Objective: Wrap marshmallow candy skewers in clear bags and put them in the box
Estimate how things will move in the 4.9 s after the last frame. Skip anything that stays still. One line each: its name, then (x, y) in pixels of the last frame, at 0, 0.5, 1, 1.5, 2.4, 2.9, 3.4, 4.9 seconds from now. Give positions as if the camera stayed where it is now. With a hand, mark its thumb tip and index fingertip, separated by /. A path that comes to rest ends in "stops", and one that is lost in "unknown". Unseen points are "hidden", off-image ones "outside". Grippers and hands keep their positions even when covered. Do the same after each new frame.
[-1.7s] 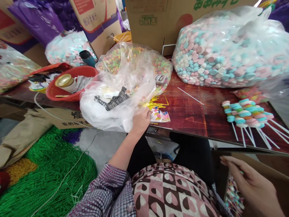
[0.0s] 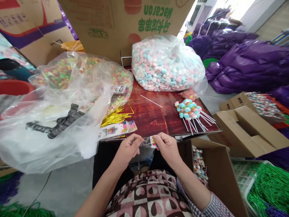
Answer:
small clear printed candy bag: (149, 142) (145, 138) (136, 132) (137, 134) (141, 139) (140, 142) stops
pastel marshmallow skewer: hidden hidden (194, 112) (165, 129) (167, 139) (165, 140) stops
left hand: (142, 137)/(142, 141) (135, 133)/(136, 140) (128, 128)/(132, 137) (125, 130)/(133, 138) (131, 133)/(134, 140) (131, 135)/(134, 142) (127, 136)/(132, 142) (129, 140)/(136, 142)
right hand: (153, 135)/(157, 145) (200, 120)/(198, 119) (200, 121)/(197, 122) (180, 140)/(178, 140) (183, 141)/(184, 144) (183, 144)/(182, 146) (183, 147)/(181, 146) (182, 143)/(182, 141)

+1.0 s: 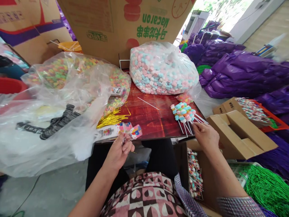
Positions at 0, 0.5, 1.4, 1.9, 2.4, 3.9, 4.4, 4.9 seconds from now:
small clear printed candy bag: (133, 133) (134, 135) (138, 140) (137, 144) (135, 143) (137, 144) (140, 147) (140, 145)
pastel marshmallow skewer: (189, 115) (161, 131) (164, 140) (162, 142) (161, 142) (162, 143) (165, 144) (163, 142)
left hand: (125, 130)/(128, 139) (122, 131)/(129, 140) (128, 134)/(131, 142) (127, 137)/(130, 144) (124, 137)/(128, 144) (126, 141)/(132, 143) (130, 143)/(137, 145) (129, 142)/(136, 143)
right hand: (195, 124)/(192, 124) (175, 142)/(173, 141) (179, 143)/(179, 145) (179, 146)/(177, 147) (178, 149)/(176, 148) (178, 145)/(178, 142) stops

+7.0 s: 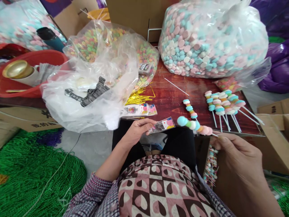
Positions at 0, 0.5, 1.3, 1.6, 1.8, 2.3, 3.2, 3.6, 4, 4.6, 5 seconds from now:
small clear printed candy bag: (163, 125) (168, 130) (160, 123) (159, 125) (160, 126) (165, 135) (154, 121) (158, 122) (157, 123) (161, 124) (163, 126)
pastel marshmallow skewer: (194, 125) (167, 110) (189, 112) (190, 123) (189, 124) (156, 115) (190, 119) (175, 101) (164, 100) stops
left hand: (153, 124)/(156, 123) (161, 129)/(164, 128) (151, 120)/(152, 124) (149, 121)/(151, 125) (150, 122)/(152, 125) (161, 129)/(160, 134) (146, 118)/(148, 126) (150, 119)/(150, 127) (148, 122)/(151, 127) (153, 122)/(156, 127) (155, 125)/(157, 129)
right hand: (217, 136)/(216, 137) (187, 125)/(183, 124) (202, 128)/(197, 126) (210, 134)/(206, 132) (213, 134)/(210, 132) (174, 125)/(172, 125) (205, 134)/(205, 130) (189, 118)/(185, 117) (179, 111)/(176, 107) (171, 124)/(171, 119) (167, 128)/(165, 124)

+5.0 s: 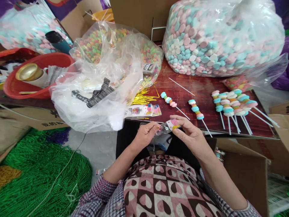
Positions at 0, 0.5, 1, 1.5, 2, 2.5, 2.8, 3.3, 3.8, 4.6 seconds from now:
small clear printed candy bag: (168, 127) (164, 131) (152, 115) (154, 117) (152, 117) (156, 122) (159, 126) (159, 130) (160, 132) (162, 141)
pastel marshmallow skewer: (169, 100) (169, 100) (169, 100) (176, 105) (176, 110) (193, 124) (188, 126) (187, 132) (188, 135) (188, 138)
left hand: (160, 125)/(161, 130) (159, 126)/(158, 132) (142, 117)/(144, 122) (145, 118)/(146, 122) (143, 118)/(145, 123) (146, 121)/(148, 126) (149, 124)/(152, 127) (149, 126)/(152, 129) (152, 128)/(154, 130) (157, 134)/(157, 136)
right hand: (172, 129)/(170, 125) (167, 131)/(169, 140) (178, 111)/(177, 109) (185, 117)/(183, 114) (188, 117)/(184, 120) (210, 134)/(205, 134) (208, 137)/(203, 134) (208, 142)/(206, 137) (208, 142)/(207, 138) (208, 144)/(206, 140)

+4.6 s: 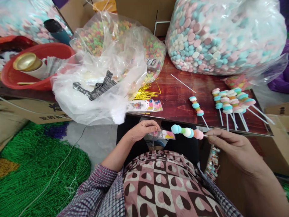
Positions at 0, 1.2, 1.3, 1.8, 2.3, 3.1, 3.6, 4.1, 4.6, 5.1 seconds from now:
small clear printed candy bag: (163, 134) (162, 129) (162, 129) (162, 131) (162, 130) (155, 94) (154, 92) (147, 100) (145, 96) (146, 103)
pastel marshmallow skewer: (188, 133) (186, 131) (188, 131) (184, 135) (180, 132) (167, 110) (165, 110) (162, 114) (154, 108) (152, 111)
left hand: (158, 128)/(158, 130) (157, 124)/(156, 126) (157, 123)/(156, 126) (156, 124)/(157, 126) (158, 125)/(157, 127) (162, 96)/(167, 89) (165, 102)/(170, 103) (155, 95)/(159, 97) (161, 98)/(162, 109) (149, 97)/(155, 94)
right hand: (207, 138)/(205, 135) (205, 136)/(204, 136) (205, 137)/(203, 136) (204, 138)/(201, 140) (198, 136)/(196, 141) (177, 125)/(173, 126) (175, 123)/(169, 126) (174, 124)/(170, 127) (168, 126)/(165, 127) (169, 126)/(164, 129)

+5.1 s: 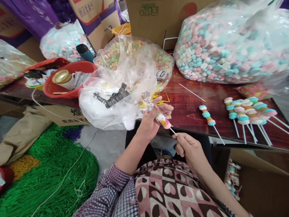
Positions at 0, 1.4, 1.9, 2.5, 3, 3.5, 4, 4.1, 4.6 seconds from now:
small clear printed candy bag: (156, 111) (169, 109) (168, 110) (184, 122) (193, 123) (156, 109) (154, 110) (152, 110) (153, 108)
pastel marshmallow skewer: (161, 118) (169, 108) (168, 109) (184, 122) (193, 123) (156, 109) (154, 110) (152, 110) (153, 108)
gold twist tie: hidden hidden hidden (167, 97) (167, 97) (167, 97) (166, 91) (166, 90) (169, 95)
left hand: (159, 106)/(165, 103) (177, 127)/(172, 134) (181, 118)/(181, 111) (188, 135)/(185, 143) (186, 131)/(185, 141) (157, 118)/(159, 126) (153, 118)/(156, 126) (152, 119)/(155, 126) (155, 115)/(157, 123)
right hand: (178, 134)/(173, 137) (178, 130)/(175, 136) (174, 132)/(171, 139) (194, 126)/(182, 118) (183, 128)/(184, 118) (169, 102)/(167, 103) (169, 96)/(168, 94) (168, 95)/(168, 94) (176, 97)/(174, 98)

